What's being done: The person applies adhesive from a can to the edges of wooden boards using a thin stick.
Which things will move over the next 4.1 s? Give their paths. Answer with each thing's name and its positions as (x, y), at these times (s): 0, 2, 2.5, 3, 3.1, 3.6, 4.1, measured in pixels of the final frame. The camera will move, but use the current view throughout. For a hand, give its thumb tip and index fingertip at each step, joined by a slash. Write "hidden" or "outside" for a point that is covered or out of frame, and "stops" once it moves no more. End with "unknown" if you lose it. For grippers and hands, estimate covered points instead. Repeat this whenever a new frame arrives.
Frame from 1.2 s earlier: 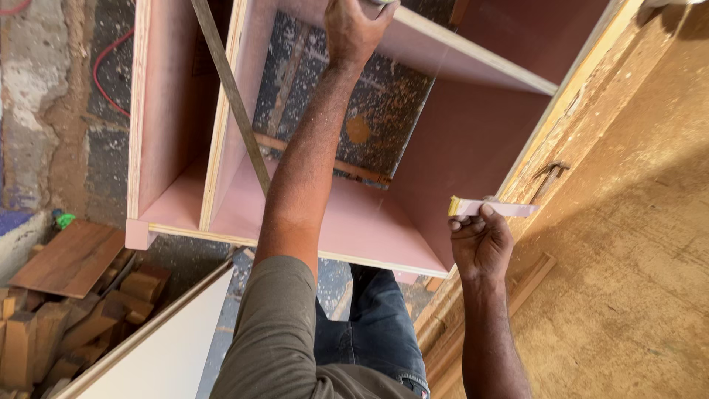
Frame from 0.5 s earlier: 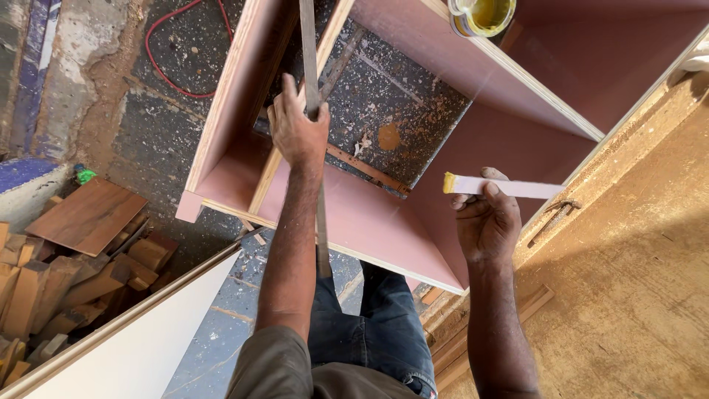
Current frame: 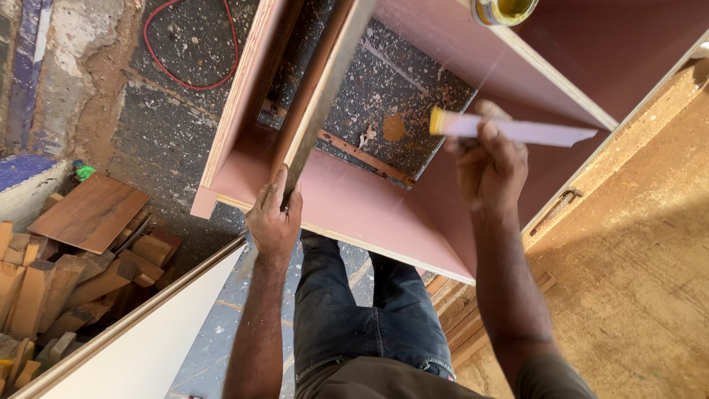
thin pink glue stick: (513, 130) hidden hidden hidden outside (405, 84) hidden
long grey-brown edge banding strip: (327, 94) (348, 91) (347, 93) (349, 93) (348, 95) (345, 95) (340, 100)
left hand: (297, 187)/(281, 167) (307, 197)/(294, 171) (309, 195)/(295, 170) (311, 193)/(297, 168) stops

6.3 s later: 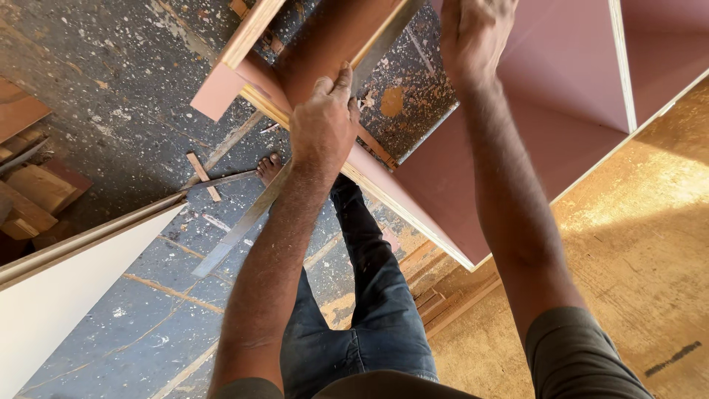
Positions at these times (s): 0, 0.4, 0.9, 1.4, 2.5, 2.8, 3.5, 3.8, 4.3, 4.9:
thin pink glue stick: hidden (405, 78) (513, 11) hidden hidden (424, 58) (459, 10) (423, 50) (373, 107) (347, 106)
long grey-brown edge banding strip: (371, 58) (367, 58) (359, 49) (362, 46) (363, 44) (361, 43) (359, 50) (339, 66) (328, 70) (329, 64)
left hand: (357, 101)/(343, 63) (354, 99)/(339, 62) (350, 82)/(336, 44) (354, 78)/(343, 40) (355, 71)/(344, 36) (348, 70)/(342, 36) (353, 83)/(332, 36) (320, 112)/(308, 89) (320, 109)/(305, 85) (318, 106)/(303, 85)
right hand: outside (416, 33)/(414, 14) outside outside/(430, 4) unknown

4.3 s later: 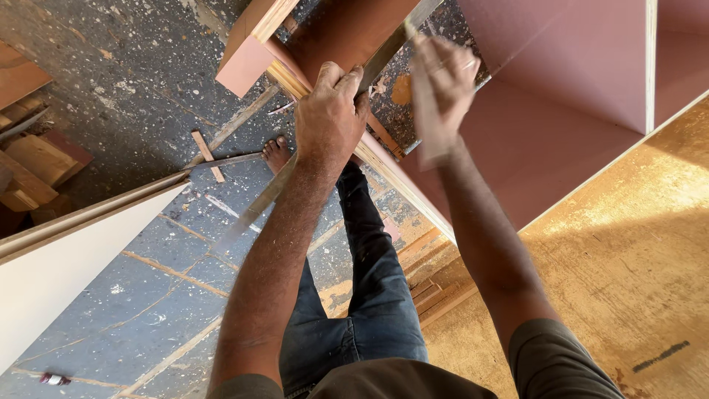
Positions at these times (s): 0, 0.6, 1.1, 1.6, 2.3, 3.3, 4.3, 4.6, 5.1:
thin pink glue stick: (424, 98) (396, 94) (447, 56) (463, 35) (403, 144) (421, 148) (466, 77) (480, 55) (427, 52)
long grey-brown edge banding strip: (382, 55) (382, 49) (382, 58) (372, 69) (369, 73) (393, 59) (433, 0) (437, 2) (427, 10)
left hand: (368, 95)/(356, 69) (365, 92)/(353, 69) (369, 91)/(357, 67) (344, 122)/(335, 97) (344, 118)/(333, 97) (356, 117)/(347, 90) (418, 21)/outside (422, 30)/outside (410, 26)/outside
right hand: (417, 53)/(417, 41) (398, 60)/(391, 47) (422, 43)/(418, 32) (435, 26)/(433, 16) (383, 105)/(383, 100) (392, 120)/(390, 109) unknown

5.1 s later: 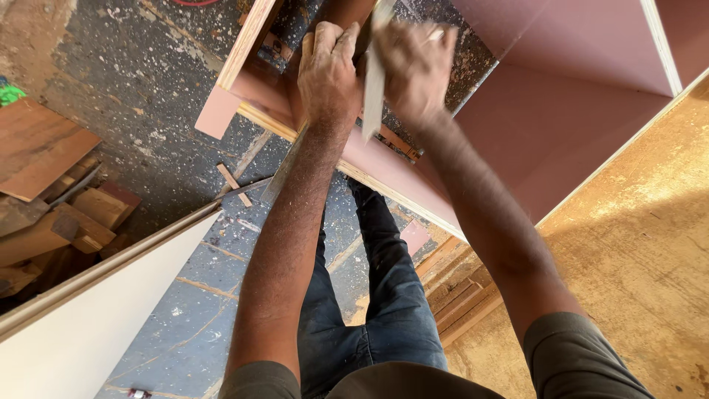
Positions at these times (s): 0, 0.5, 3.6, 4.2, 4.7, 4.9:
thin pink glue stick: (374, 75) (463, 73) (638, 78) (467, 41) (389, 55) outside
long grey-brown edge banding strip: (367, 33) (373, 25) (341, 55) (316, 78) (304, 75) (302, 75)
left hand: (358, 51)/(347, 20) (366, 59)/(345, 15) outside (281, 174)/(255, 153) (267, 181)/(247, 160) (266, 180)/(247, 160)
right hand: (393, 39)/(382, 21) (421, 62)/(414, 53) (607, 74)/(603, 75) (435, 10)/outside (373, 11)/(363, 10) outside

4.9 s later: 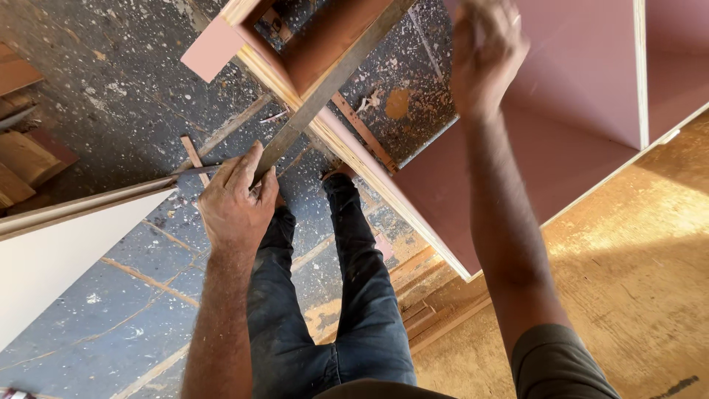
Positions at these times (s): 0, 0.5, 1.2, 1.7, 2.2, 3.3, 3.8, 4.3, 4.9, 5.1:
thin pink glue stick: (474, 24) (493, 2) (385, 116) (448, 36) (412, 85) (378, 84) (346, 171) (344, 115) (333, 178) (360, 137)
long grey-brown edge banding strip: (338, 75) (340, 76) (340, 75) (340, 78) (338, 87) (336, 66) (342, 71) (340, 65) (357, 72) (354, 67)
left hand: (271, 169)/(258, 143) (275, 167)/(262, 143) (284, 170)/(268, 142) (283, 164)/(270, 138) (289, 167)/(275, 143) (291, 141)/(277, 117) (295, 139)/(281, 114) (298, 133)/(286, 109) (311, 133)/(296, 105) (310, 135)/(296, 104)
right hand: (475, 6)/outside outside (382, 79)/(378, 66) (437, 4)/outside (395, 73)/(397, 56) (363, 73)/(359, 61) (337, 128)/(332, 120) (337, 96)/(330, 82) (333, 148)/(326, 137) (348, 116)/(342, 99)

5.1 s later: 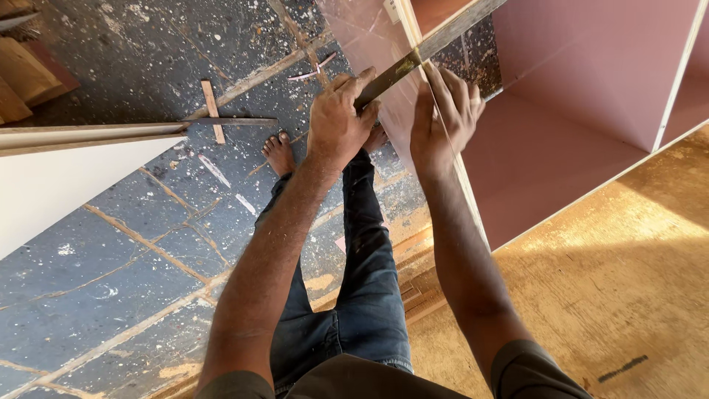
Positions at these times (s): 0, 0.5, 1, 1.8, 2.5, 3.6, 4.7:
thin pink glue stick: (438, 113) (430, 94) (450, 111) (442, 151) (456, 130) (425, 171) (570, 246)
long grey-brown edge banding strip: (434, 42) (435, 39) (437, 45) (440, 58) (425, 59) (434, 68) (274, 14)
left hand: (378, 106)/(369, 72) (348, 96)/(357, 84) (364, 110)/(372, 89) (366, 108)/(371, 103) (373, 77)/(382, 90) (396, 86)/(397, 97) (250, 197)/(246, 196)
right hand: (428, 90)/(427, 73) (418, 78)/(416, 62) (420, 93)/(417, 82) (431, 122)/(429, 104) (411, 116)/(408, 110) (407, 135)/(402, 122) (552, 233)/(544, 232)

